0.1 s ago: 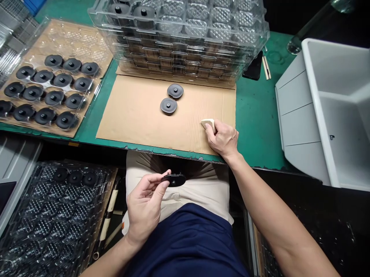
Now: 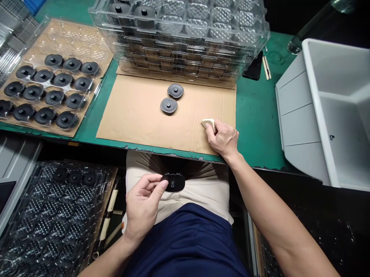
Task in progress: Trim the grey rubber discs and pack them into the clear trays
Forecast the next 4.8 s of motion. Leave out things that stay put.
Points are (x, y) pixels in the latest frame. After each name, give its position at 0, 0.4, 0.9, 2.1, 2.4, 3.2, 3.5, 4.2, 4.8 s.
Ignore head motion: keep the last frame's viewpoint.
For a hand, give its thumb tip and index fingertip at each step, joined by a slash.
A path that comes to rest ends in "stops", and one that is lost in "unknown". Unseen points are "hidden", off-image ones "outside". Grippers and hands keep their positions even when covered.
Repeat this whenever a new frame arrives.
grey rubber disc: (173, 182) (171, 191) (178, 188) (139, 156) (54, 94) (16, 52) (26, 56) (31, 55) (31, 55)
grey rubber disc: (169, 105) (169, 105) (169, 105) (169, 105) (169, 105) (169, 105) (169, 105) (167, 109) (171, 133)
left hand: (166, 179)/(164, 178) (168, 179)/(166, 182) (169, 197)/(175, 196) (121, 158)/(124, 153) (27, 80)/(28, 83) outside outside/(3, 34) (161, 104)/(158, 88) (178, 128)/(175, 119)
right hand: (208, 125)/(213, 133) (208, 125)/(213, 133) (208, 125)/(213, 133) (203, 130)/(211, 137) (202, 131)/(209, 137) (204, 129)/(205, 129) (203, 127)/(206, 128) (203, 122)/(205, 128) (205, 129)/(202, 135)

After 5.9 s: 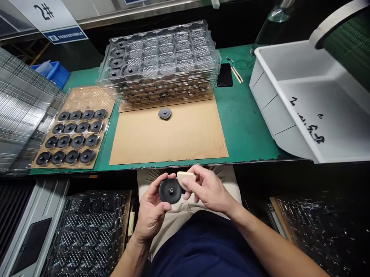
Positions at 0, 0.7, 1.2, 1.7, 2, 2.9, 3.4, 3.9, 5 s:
grey rubber disc: (171, 191) (169, 195) (170, 199) (171, 199) (170, 198) (178, 205) (177, 198) (178, 210) (163, 189)
cream trimming pad: (186, 179) (182, 204) (185, 201) (185, 198) (185, 202) (179, 193) (180, 189) (171, 204) (175, 188)
left hand: (170, 204)/(165, 175) (168, 209)/(164, 179) (163, 204)/(169, 180) (160, 188)/(171, 181) (161, 186)/(172, 181) (169, 186)/(183, 194) (166, 183)/(180, 188) (172, 183)/(183, 193) (150, 181)/(160, 174)
right hand: (182, 179)/(186, 181) (187, 199)/(191, 207) (190, 201)/(196, 211) (189, 199)/(195, 205) (189, 197)/(195, 204) (188, 193)/(190, 199) (186, 190)/(188, 193) (181, 199)/(177, 196) (179, 187)/(183, 193)

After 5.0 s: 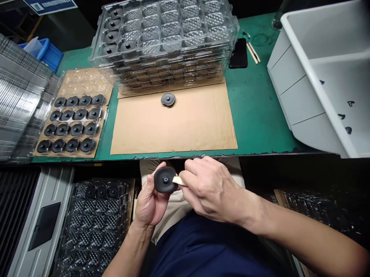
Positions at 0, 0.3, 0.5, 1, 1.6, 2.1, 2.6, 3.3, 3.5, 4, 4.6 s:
grey rubber disc: (166, 180) (174, 195) (168, 179) (169, 191) (154, 177) (158, 183) (159, 184) (165, 201) (166, 209) (157, 182) (160, 188)
cream trimming pad: (179, 181) (169, 188) (165, 176) (162, 185) (168, 179) (171, 176) (174, 180) (163, 190) (158, 200) (159, 191) (179, 150)
left hand: (152, 173)/(162, 165) (171, 177)/(178, 183) (160, 174)/(165, 168) (160, 172)/(170, 172) (154, 192)/(138, 167) (149, 191)/(147, 166) (151, 191)/(152, 168) (152, 194)/(168, 183) (154, 198)/(165, 182) (159, 196)/(141, 169) (151, 198)/(149, 165)
right hand: (184, 181)/(188, 186) (174, 192)/(176, 189) (170, 184)/(175, 184) (170, 183)/(169, 183) (167, 187)/(179, 194) (174, 184)/(185, 192) (176, 184)/(185, 189) (175, 190)/(172, 190) (170, 192)/(168, 193) (162, 197)/(175, 203) (183, 154)/(193, 157)

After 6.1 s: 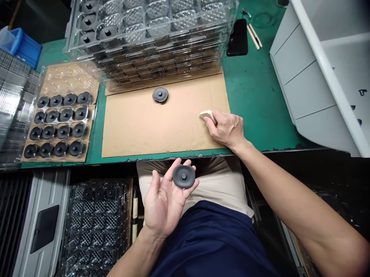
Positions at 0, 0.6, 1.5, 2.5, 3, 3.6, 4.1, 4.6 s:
grey rubber disc: (184, 176) (180, 179) (164, 163) outside (105, 13) stops
grey rubber disc: (160, 95) (160, 95) (160, 95) (160, 95) (160, 95) (154, 99) (170, 168) (175, 185)
cream trimming pad: (207, 115) (207, 116) (204, 115) (202, 113) (203, 114) (203, 114) (186, 163) (187, 181)
left hand: (157, 167)/(181, 159) (154, 171)/(177, 161) (162, 157)/(159, 149) outside outside (162, 95)/(159, 92) (163, 154)/(171, 163) (167, 185)/(172, 171)
right hand: (207, 118)/(211, 122) (207, 118)/(212, 122) (205, 117)/(205, 121) (205, 115)/(205, 121) (205, 115)/(204, 120) (205, 117)/(204, 121) (187, 163)/(192, 168) (181, 181)/(187, 184)

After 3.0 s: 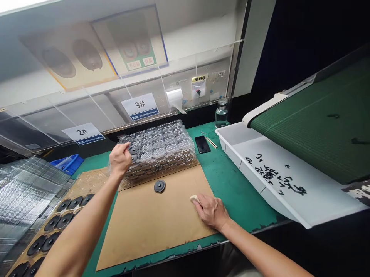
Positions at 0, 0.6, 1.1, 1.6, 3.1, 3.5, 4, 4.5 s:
grey rubber disc: (160, 186) (158, 191) (172, 271) outside outside outside outside outside
cream trimming pad: (195, 199) (195, 199) (187, 261) outside outside outside outside outside
left hand: (128, 148)/(131, 144) (164, 188)/(162, 185) (165, 252)/(174, 263) outside/(175, 276) outside outside outside outside
right hand: (197, 201)/(198, 204) (197, 202)/(198, 204) (187, 261)/(194, 268) outside outside outside outside outside

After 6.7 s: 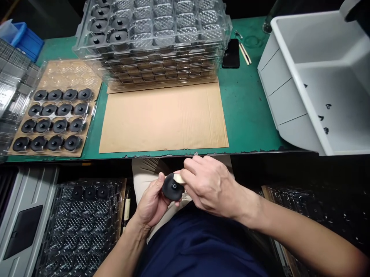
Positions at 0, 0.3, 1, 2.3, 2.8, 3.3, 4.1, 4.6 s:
grey rubber disc: (173, 187) (175, 192) (173, 187) (154, 175) (158, 181) (159, 182) (155, 177) (148, 177)
cream trimming pad: (179, 178) (171, 186) (174, 178) (163, 185) (170, 176) (171, 176) (170, 177) (164, 177)
left hand: (165, 172)/(177, 177) (173, 175)/(179, 188) (166, 172)/(177, 178) (148, 184)/(142, 162) (146, 179)/(154, 164) (148, 180)/(155, 167) (148, 184)/(148, 164) (148, 190)/(131, 165)
right hand: (186, 182)/(189, 184) (179, 190)/(177, 185) (180, 181)/(183, 180) (169, 187)/(179, 195) (173, 181)/(184, 190) (173, 180)/(182, 186) (169, 180)/(181, 188) (167, 181)/(180, 190)

